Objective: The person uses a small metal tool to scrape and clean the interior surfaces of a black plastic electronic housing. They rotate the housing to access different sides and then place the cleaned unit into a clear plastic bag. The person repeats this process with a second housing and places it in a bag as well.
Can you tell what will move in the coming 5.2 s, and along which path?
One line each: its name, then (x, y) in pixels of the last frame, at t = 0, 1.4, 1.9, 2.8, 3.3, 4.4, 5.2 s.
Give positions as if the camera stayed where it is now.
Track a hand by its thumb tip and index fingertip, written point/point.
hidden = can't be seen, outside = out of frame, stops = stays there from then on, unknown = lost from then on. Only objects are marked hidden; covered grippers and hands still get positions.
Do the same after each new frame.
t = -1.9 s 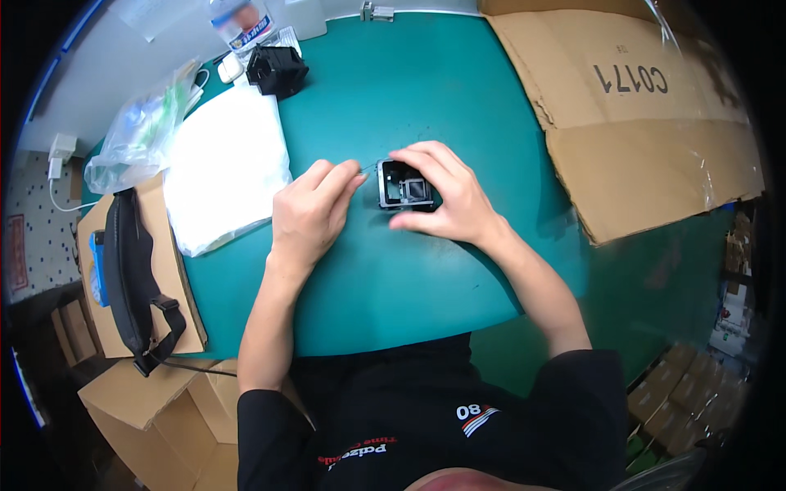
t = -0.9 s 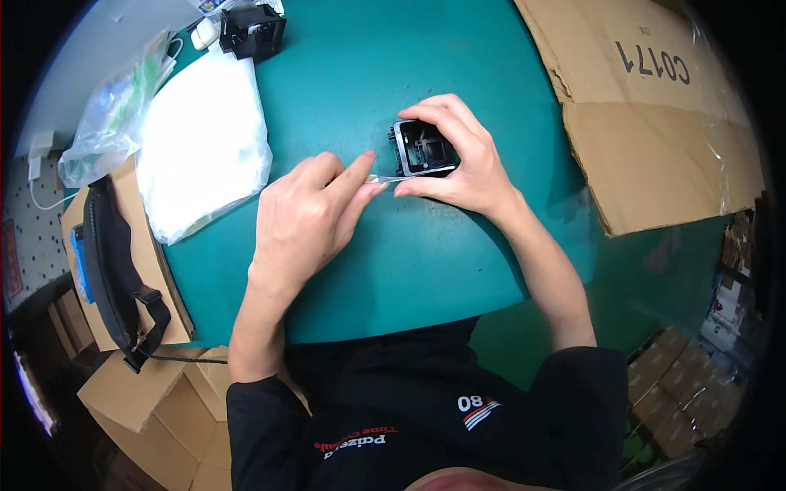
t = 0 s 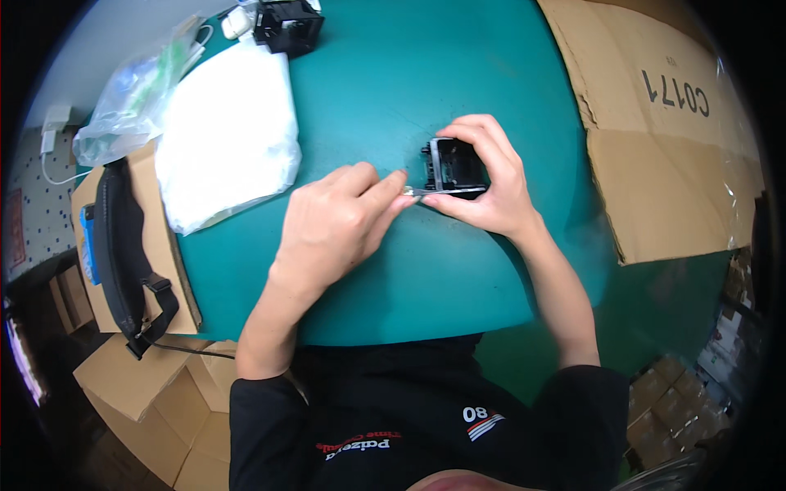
black plastic housing: (457, 167) hidden (456, 164) (455, 164) (456, 162) (456, 164) (451, 203)
small metal scraping knife: (410, 191) (406, 193) (410, 193) (413, 192) (414, 180) (379, 131) (422, 163)
left hand: (400, 199)/(403, 176) (398, 199)/(394, 190) (400, 194)/(393, 186) (408, 201)/(393, 200) (404, 184)/(395, 174) (376, 139)/(367, 133) (405, 173)/(422, 151)

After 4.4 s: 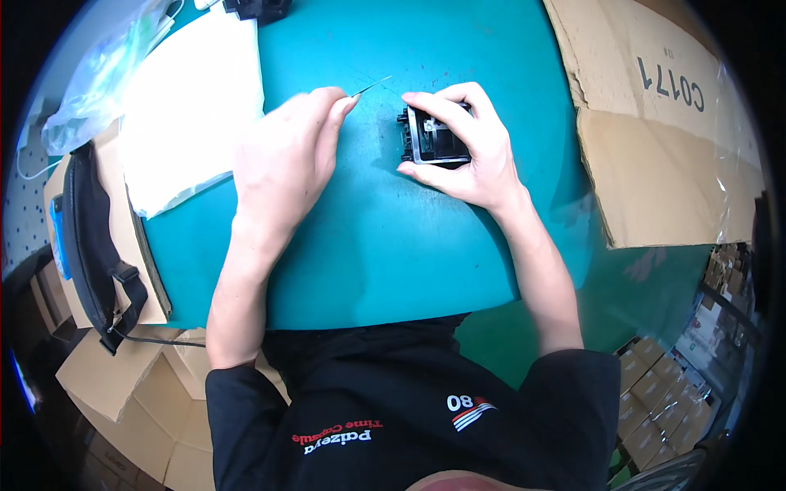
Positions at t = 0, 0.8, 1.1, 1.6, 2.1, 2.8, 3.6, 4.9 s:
black plastic housing: (436, 134) (431, 175) (435, 177) (434, 187) (434, 190) (411, 162) (438, 147) (421, 145)
small metal scraping knife: (352, 97) (399, 131) (405, 135) (403, 147) (371, 174) (360, 172) (371, 158) (387, 168)
left hand: (348, 105)/(339, 100) (380, 142)/(399, 118) (380, 147)/(402, 119) (385, 163)/(399, 135) (398, 184)/(394, 127) (409, 199)/(405, 123) (365, 162)/(359, 129) (365, 186)/(372, 160)
right hand: (402, 170)/(414, 101) (492, 183)/(411, 108) (496, 187)/(413, 111) (491, 211)/(416, 119) (484, 228)/(418, 121) (500, 108)/(474, 76) (413, 217)/(456, 118) (400, 200)/(418, 132)

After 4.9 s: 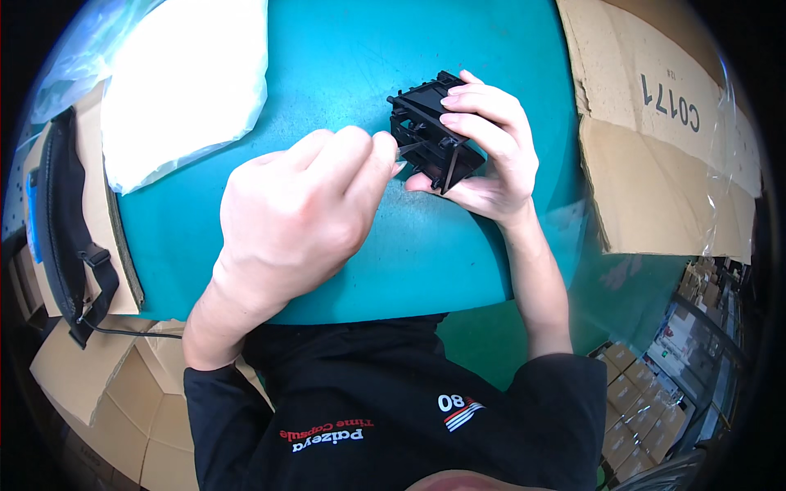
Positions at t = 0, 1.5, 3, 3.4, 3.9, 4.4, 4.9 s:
black plastic housing: (436, 133) (461, 148) (454, 151) (454, 166) (465, 180) (442, 192) (444, 193)
small metal scraping knife: (399, 152) (413, 161) (417, 166) (401, 176) (359, 204) (362, 216) (364, 227)
left hand: (372, 169)/(385, 142) (393, 169)/(418, 125) (405, 175)/(412, 134) (429, 216)/(433, 115) (410, 215)/(422, 149) (384, 215)/(419, 177) (373, 221)/(409, 185)
right hand: (405, 189)/(437, 117) (545, 100)/(426, 89) (534, 103)/(418, 96) (449, 244)/(470, 81) (438, 212)/(496, 120) (421, 225)/(464, 134) (421, 229)/(460, 139)

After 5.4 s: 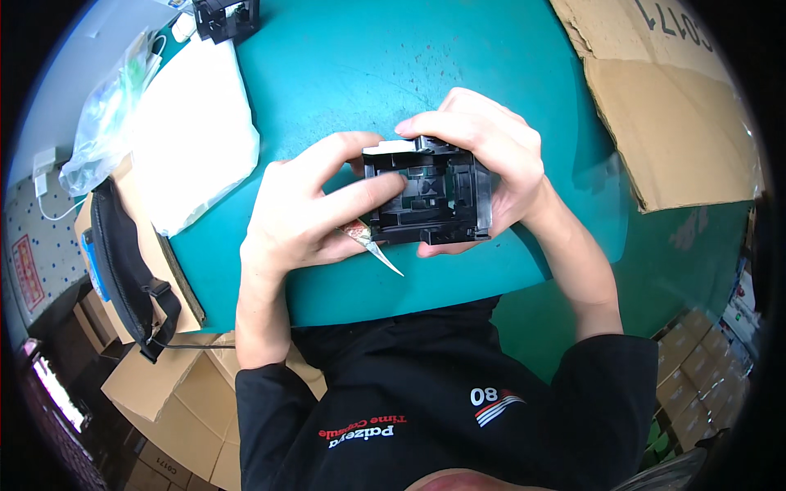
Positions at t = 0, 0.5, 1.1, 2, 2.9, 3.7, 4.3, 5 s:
black plastic housing: (426, 190) (425, 195) (429, 194) (427, 198) (430, 199) (428, 200) (431, 198) (441, 66)
small metal scraping knife: (362, 234) (361, 232) (361, 230) (355, 235) (337, 260) (340, 251) (344, 254) hidden
left hand: (381, 225)/(392, 178) (374, 217)/(392, 173) (384, 203)/(395, 163) (381, 202)/(392, 162) (387, 253)/(383, 184) (390, 256)/(386, 177) (397, 242)/(386, 176) (346, 109)/(347, 110)
right hand: (407, 232)/(412, 134) (404, 224)/(410, 133) (404, 220)/(412, 128) (406, 209)/(409, 128) (408, 243)/(425, 125) (401, 225)/(422, 127) (401, 221)/(424, 125) (439, 103)/(457, 37)

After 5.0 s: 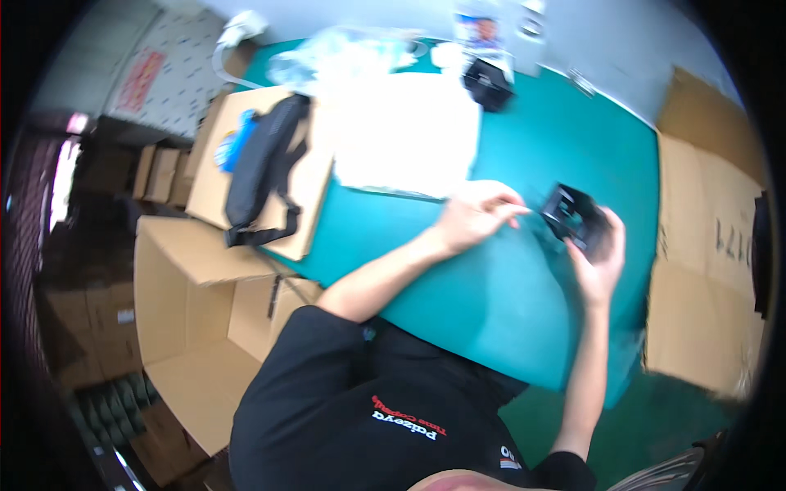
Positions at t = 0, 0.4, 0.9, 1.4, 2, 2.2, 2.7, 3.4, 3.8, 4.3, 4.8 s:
black plastic housing: (574, 218) (571, 226) (562, 218) (513, 177) (501, 163) (500, 159) (497, 152) (497, 141) stops
black plastic housing: (488, 85) (488, 85) (488, 85) (488, 85) (483, 79) (486, 61) (577, 166) (528, 232) (535, 250) (525, 248) (532, 249)
small metal scraping knife: hidden hidden (530, 236) (518, 190) (498, 182) (497, 177) (496, 164) (467, 207) (486, 208) (489, 218) (495, 247)
left hand: (514, 211)/(514, 211) (538, 261)/(530, 230) (524, 229)/(522, 216) (507, 185)/(502, 178) (490, 178)/(496, 162) unknown
right hand: (559, 241)/(592, 206) (564, 246)/(593, 206) (550, 244)/(581, 198) (561, 181)/(572, 165) (494, 102)/(502, 97) (489, 79)/(504, 77) (556, 175)/(593, 143) (511, 244)/(533, 218) (514, 290)/(551, 208) (505, 276)/(548, 239) (497, 267)/(531, 225)

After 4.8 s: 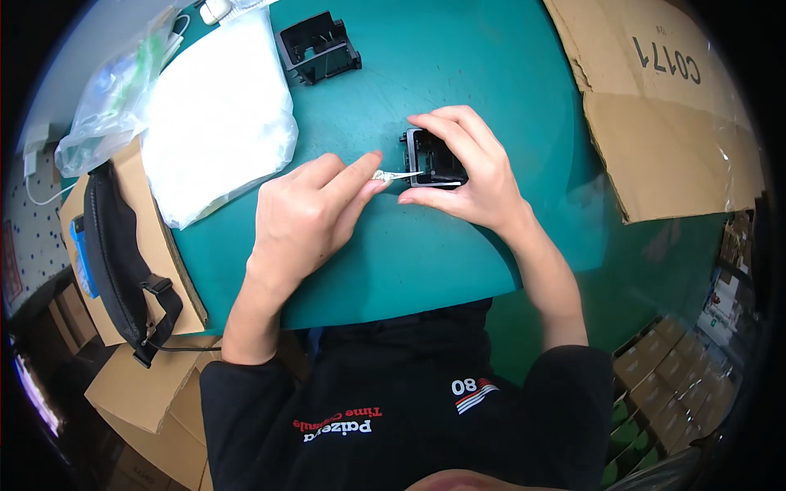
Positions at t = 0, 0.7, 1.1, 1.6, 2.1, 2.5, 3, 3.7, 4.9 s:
black plastic housing: (435, 158) (435, 158) (433, 158) (433, 158) (433, 158) (433, 157) (433, 156) (431, 157) (430, 198)
small metal scraping knife: (384, 177) (381, 189) (383, 189) (386, 189) (386, 188) (377, 150) (360, 137) (365, 132) (407, 158)
left hand: (370, 183)/(376, 156) (372, 194)/(374, 177) (374, 197)/(371, 186) (382, 195)/(369, 193) (377, 192)/(371, 184) (365, 152)/(361, 147) (353, 143)/(344, 140) (358, 139)/(352, 136) (385, 170)/(400, 142)
right hand: (400, 196)/(417, 125) (399, 197)/(413, 129) (401, 201)/(413, 129) (400, 196)/(411, 129) (399, 195)/(413, 128) (396, 197)/(425, 126) (396, 194)/(426, 125) (404, 186)/(403, 130) (484, 196)/(418, 135)

